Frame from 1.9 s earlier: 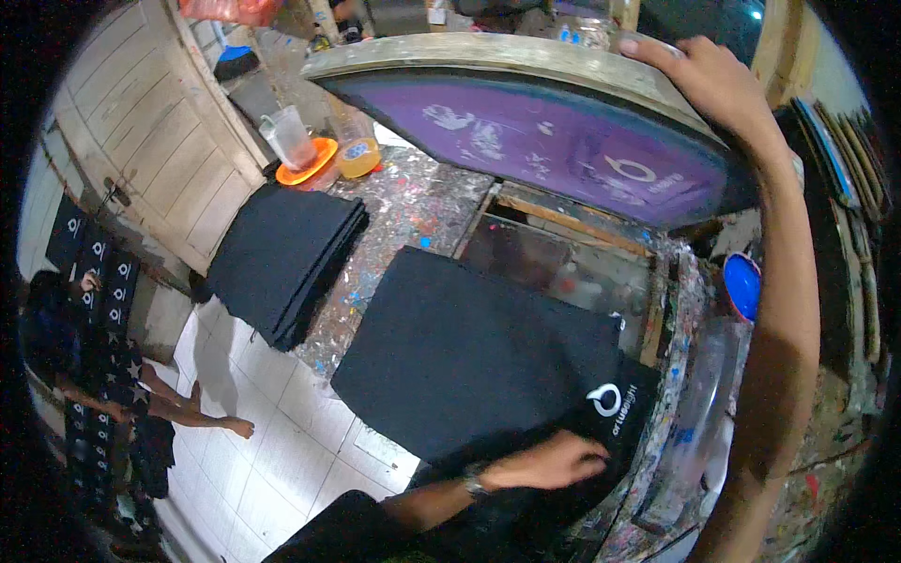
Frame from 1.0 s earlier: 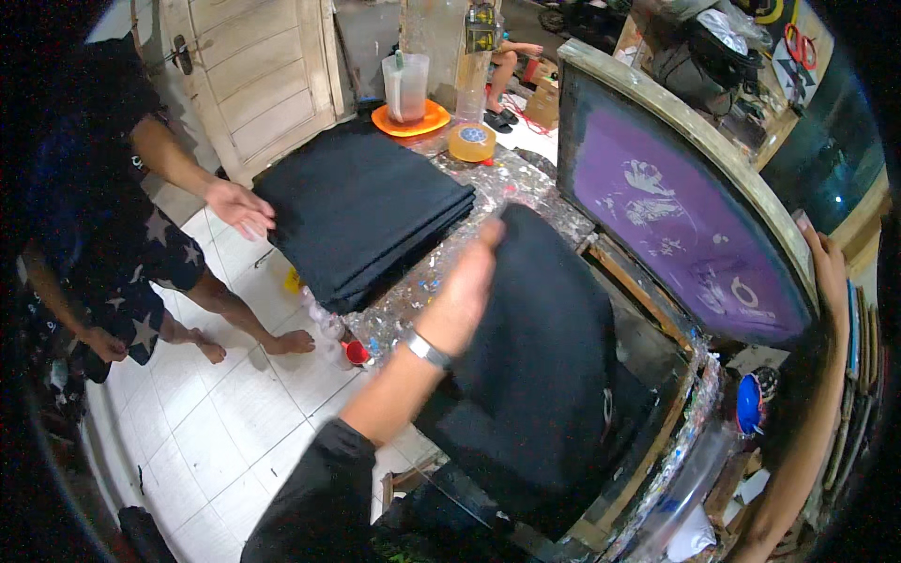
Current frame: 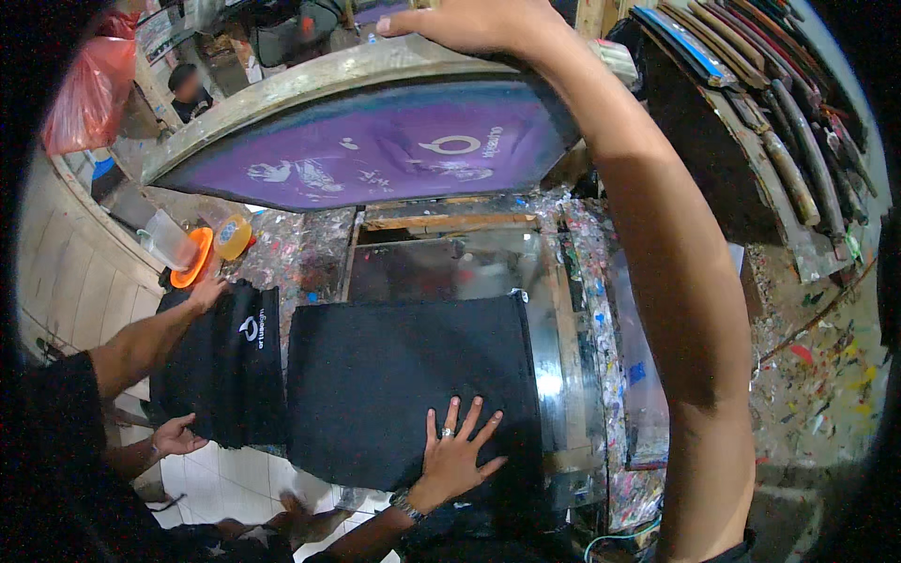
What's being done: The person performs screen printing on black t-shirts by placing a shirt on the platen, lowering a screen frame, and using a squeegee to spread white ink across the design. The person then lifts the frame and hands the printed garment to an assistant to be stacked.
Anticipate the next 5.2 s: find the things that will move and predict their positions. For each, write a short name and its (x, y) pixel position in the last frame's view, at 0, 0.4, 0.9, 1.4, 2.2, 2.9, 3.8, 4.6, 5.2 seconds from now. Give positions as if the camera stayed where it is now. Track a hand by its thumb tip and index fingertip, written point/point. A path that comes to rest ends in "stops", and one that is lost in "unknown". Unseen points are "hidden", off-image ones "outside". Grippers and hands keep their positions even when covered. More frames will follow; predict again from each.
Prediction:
wooden screen frame with purple mesh: (387, 141) (364, 275) (404, 323) (400, 321) (407, 315) (405, 320) (368, 234) (351, 169) (348, 164)
small wooden squeegee: (408, 20) (428, 205) (461, 397) (459, 362) (467, 293) (464, 341) (424, 144) (427, 33) (442, 34)
black fabric piece: (411, 391) (412, 461) (412, 461) (412, 461) (412, 461) (412, 461) (412, 461) (437, 402) (417, 406)
left hand: (503, 459)/(499, 415) (368, 380)/(318, 337) (378, 429)/(374, 432) (385, 435)/(381, 436) (384, 431)/(380, 431) (380, 436)/(381, 439) (512, 387)/(491, 377) (556, 413)/(556, 399) (364, 389)/(355, 390)
right hand: (396, 21)/(464, 27) (404, 220)/(456, 182) (473, 404)/(466, 384) (459, 381)/(467, 360) (456, 309)/(477, 291) (461, 347)/(473, 333) (399, 160)/(474, 141) (412, 45)/(486, 42) (425, 31)/(497, 40)

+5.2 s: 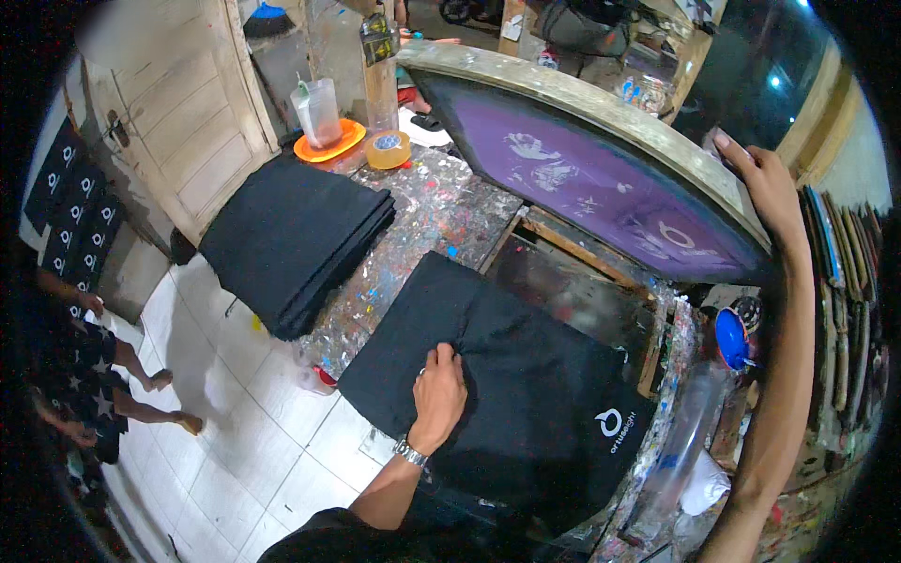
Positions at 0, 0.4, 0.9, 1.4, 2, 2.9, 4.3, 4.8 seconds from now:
wooden screen frame with purple mesh: (591, 176) (597, 173) (577, 178) (656, 201) (617, 258) (527, 322) (516, 324) (548, 316)
small wooden squeegee: (719, 144) (728, 146) (719, 144) (718, 137) (678, 226) (587, 337) (553, 400) (581, 403)
black fabric piece: (514, 401) (489, 406) (312, 264) (419, 262) (419, 262) (419, 262) hidden hidden
black fabric piece: hidden (394, 350) (394, 350) (499, 385) (480, 445) stops
left hand: (460, 360)/(447, 356) (535, 343)/(534, 334) (216, 205)/(218, 214) (563, 469)/(582, 430) (566, 396)/(545, 332) (461, 409)/(454, 413) (452, 413)/(445, 414) (466, 391)/(457, 387)
right hand: (723, 140)/(740, 171) (734, 139)/(747, 164) (729, 139)/(739, 168) (724, 138)/(742, 167) (674, 223)/(696, 229) (590, 349)/(598, 335) (561, 407)/(566, 399) (570, 410)/(606, 411)

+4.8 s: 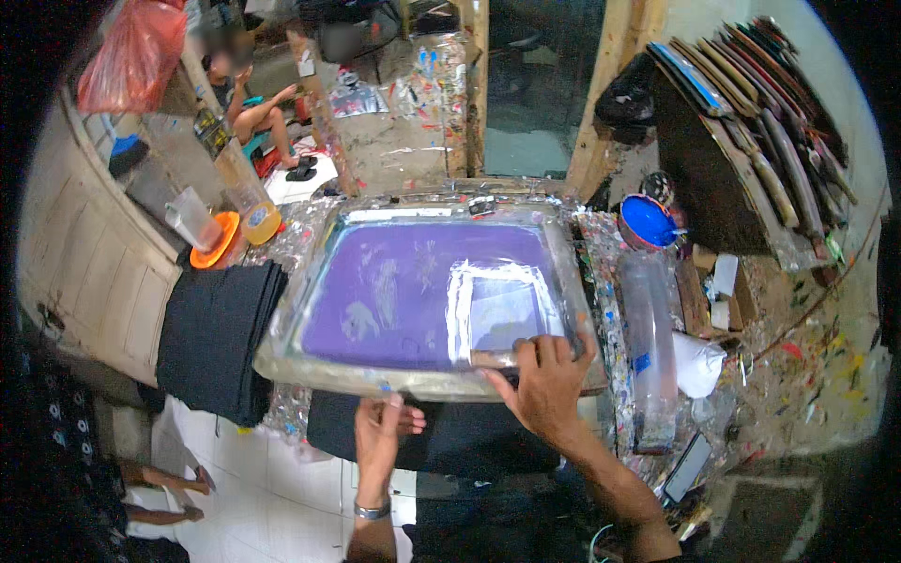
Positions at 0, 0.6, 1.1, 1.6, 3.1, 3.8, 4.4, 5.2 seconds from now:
wooden screen frame with purple mesh: (429, 298) (434, 166) (431, 155) (408, 155) (458, 141) (460, 139) (433, 294) (428, 314)
small wooden squeegee: (500, 359) (497, 95) (490, 52) (494, 51) (487, 45) (490, 48) (499, 332) (489, 328)
black fabric piece: (439, 434) (433, 375) (481, 375) (458, 392) (277, 308) (277, 308) (277, 308) hidden
black fabric piece: hidden hidden hidden (330, 380) (437, 376) (444, 371) (438, 434) (438, 434)
left hand: (397, 395)/(394, 396) (543, 405)/(533, 380) (531, 399)/(529, 385) (368, 372)/(375, 378) (558, 399)/(547, 355) (502, 416)/(474, 374) (391, 374)/(391, 367) (416, 413)/(414, 417)
right hand: (494, 370)/(527, 355) (488, 97)/(542, 99) (486, 61)/(533, 69) (491, 50)/(534, 69) (489, 44)/(524, 48) (475, 50)/(517, 53) (491, 335)/(515, 310) (494, 342)/(501, 323)

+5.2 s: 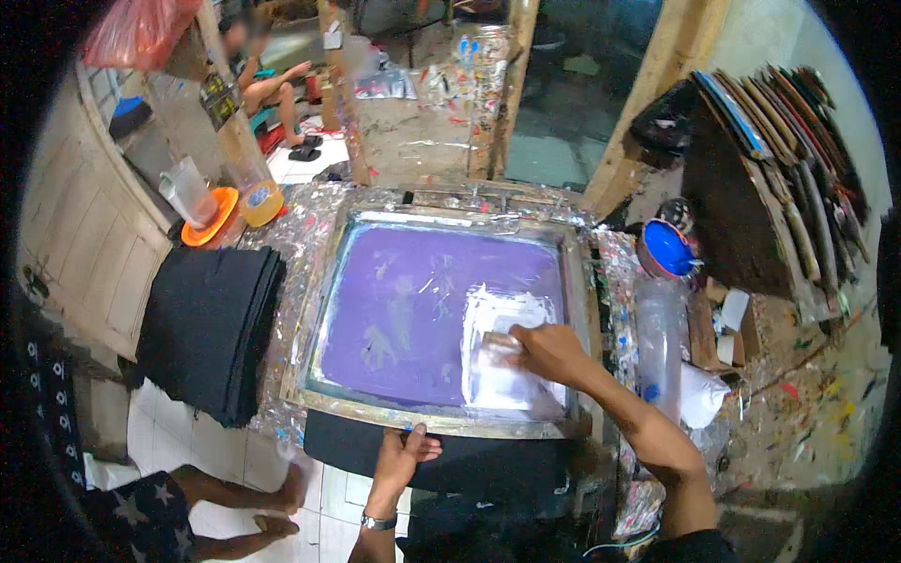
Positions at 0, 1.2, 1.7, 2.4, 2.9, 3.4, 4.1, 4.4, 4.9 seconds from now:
wooden screen frame with purple mesh: (443, 321) (445, 321) (454, 315) (463, 312) (488, 196) (479, 145) (451, 141) (453, 142) (466, 131)
small wooden squeegee: (507, 342) (520, 332) (519, 289) (509, 409) (573, 144) (572, 43) (565, 32) (547, 36) (549, 34)
black fabric piece: (443, 462) (443, 462) (443, 462) (443, 462) (446, 392) (470, 383) (207, 329) stops
left hand: (422, 425)/(418, 428) (421, 428)/(413, 428) (422, 420)/(416, 425) (410, 418)/(414, 425) (358, 356)/(328, 317) (353, 324)/(357, 316) (125, 346)/(124, 350) (219, 485)/(219, 463) outside
right hand: (512, 358)/(520, 338) (525, 340)/(531, 332) (511, 310)/(525, 293) (507, 420)/(530, 400) (556, 164)/(614, 168) (571, 71)/(619, 72) (581, 40)/(582, 40) (553, 42)/(592, 64) (543, 32)/(591, 58)

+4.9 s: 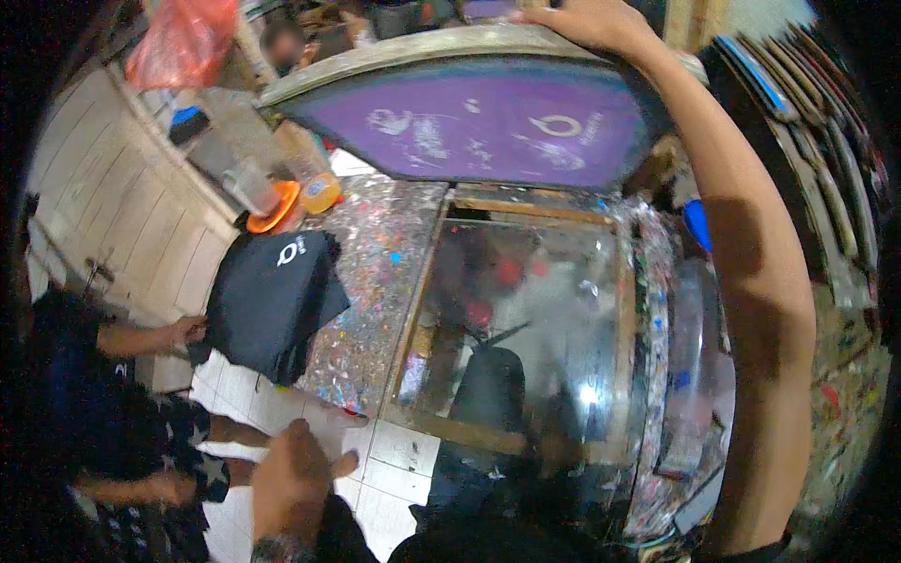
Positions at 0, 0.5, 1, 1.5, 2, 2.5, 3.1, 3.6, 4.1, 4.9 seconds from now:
wooden screen frame with purple mesh: (472, 117) (472, 118) (495, 105) (493, 105) (482, 106) (478, 106) (496, 121) (517, 129) (496, 117) (505, 136)
small wooden squeegee: (532, 15) (556, 18) (582, 4) (585, 7) (567, 9) (569, 10) (546, 17) (521, 26) (504, 16) (528, 43)
small batch of black fabric pieces: hidden hidden hidden (270, 292) (267, 292) (268, 291) (315, 298) (496, 348) (469, 361) (474, 357)
left hand: (421, 557)/(420, 536) (387, 530)/(389, 531) (366, 455)/(360, 443) (324, 293)/(317, 283) (314, 289)/(307, 288) (318, 272)/(313, 274) (366, 285)/(365, 268) (546, 383)/(552, 341) (488, 433)/(494, 391) (486, 379)/(477, 336)
right hand: (520, 16)/(584, 31) (554, 13)/(604, 21) (579, 7)/(616, 13) (585, 9)/(620, 15) (567, 7)/(606, 17) (580, 7)/(591, 10) (533, 16)/(581, 18) (534, 31)/(578, 34) (518, 14)/(559, 15) (520, 17)/outside

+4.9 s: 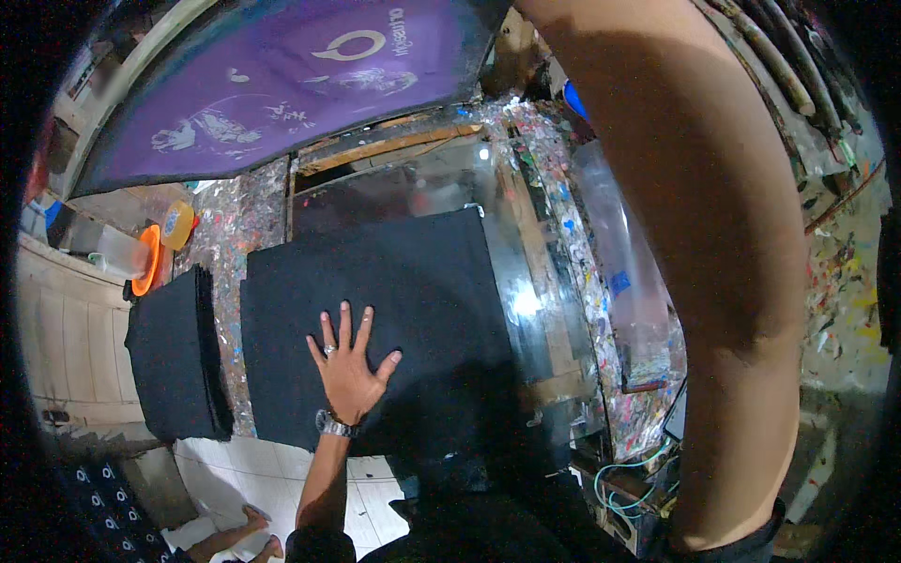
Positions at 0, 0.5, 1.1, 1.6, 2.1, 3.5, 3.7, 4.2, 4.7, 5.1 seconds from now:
wooden screen frame with purple mesh: (289, 84) (251, 102) (358, 263) stops
small wooden squeegee: outside outside (430, 334) (427, 264) (456, 250) (442, 309) (411, 212) (416, 225) (409, 222) (433, 318)
small batch of black fabric pieces: (373, 335) (381, 420) stops
left hand: (397, 353)/(368, 311) (375, 341)/(329, 293) (349, 381)/(349, 386) (353, 384)/(350, 389) (352, 386)/(351, 386) (356, 382)/(359, 387) (354, 382)/(355, 385) (353, 385)/(356, 387) (350, 382)/(353, 385) (345, 385)/(351, 390)
right hand: outside outside (445, 339)/(447, 318) (440, 274)/(443, 256) (470, 266)/(481, 246) (453, 318)/(464, 299) (413, 236)/(427, 209) (436, 238)/(438, 222) (415, 248)/(427, 225) (430, 325)/(440, 297)

